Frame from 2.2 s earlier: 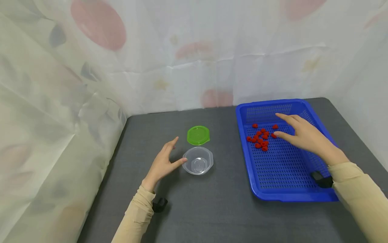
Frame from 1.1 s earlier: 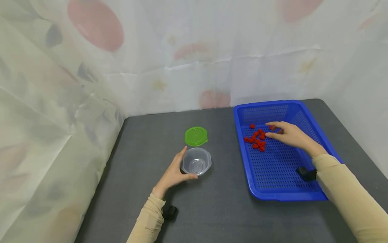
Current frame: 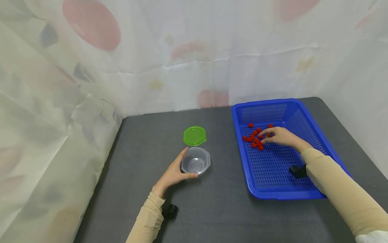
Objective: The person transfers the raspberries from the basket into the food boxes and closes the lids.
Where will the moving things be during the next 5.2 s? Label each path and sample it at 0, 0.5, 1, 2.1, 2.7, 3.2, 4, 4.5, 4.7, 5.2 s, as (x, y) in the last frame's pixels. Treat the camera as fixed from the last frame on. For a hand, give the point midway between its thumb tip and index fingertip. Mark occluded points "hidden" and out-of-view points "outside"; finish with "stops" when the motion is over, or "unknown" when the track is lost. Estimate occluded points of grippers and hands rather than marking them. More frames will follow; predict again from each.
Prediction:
red raspberry: (258, 142) (258, 142) (258, 142) (258, 141) (257, 139) (258, 136) (252, 136) (244, 137) (240, 137) (230, 135)
right hand: (256, 140) (257, 142) (257, 144) (257, 142) (256, 139) (257, 137) (251, 138) (241, 138) (237, 138) (228, 136)

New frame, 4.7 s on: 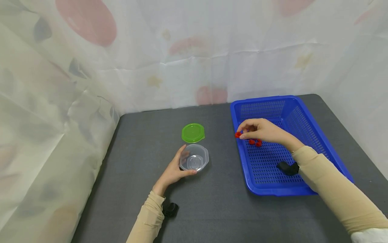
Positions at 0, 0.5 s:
red raspberry: (238, 134) (228, 132)
right hand: (236, 135) (226, 133)

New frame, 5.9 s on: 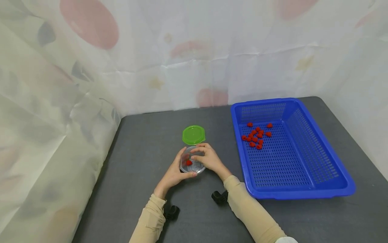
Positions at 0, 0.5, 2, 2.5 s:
right hand: (187, 155) (187, 154) (181, 142) (200, 136)

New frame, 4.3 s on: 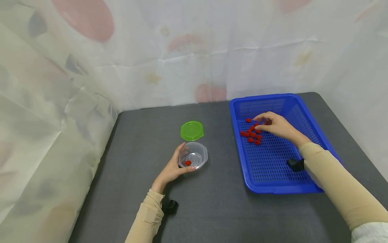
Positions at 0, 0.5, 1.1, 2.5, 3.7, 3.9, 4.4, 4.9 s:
right hand: (251, 125) (253, 129) (256, 134) stops

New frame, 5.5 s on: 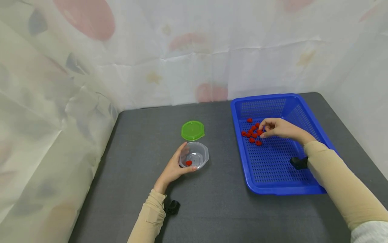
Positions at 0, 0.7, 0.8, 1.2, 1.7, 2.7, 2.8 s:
red raspberry: (260, 133) (256, 131) (255, 130) (251, 129) (243, 129) (229, 130) (227, 130)
right hand: (257, 134) (254, 132) (252, 132) (248, 131) (241, 131) (226, 131) (224, 130)

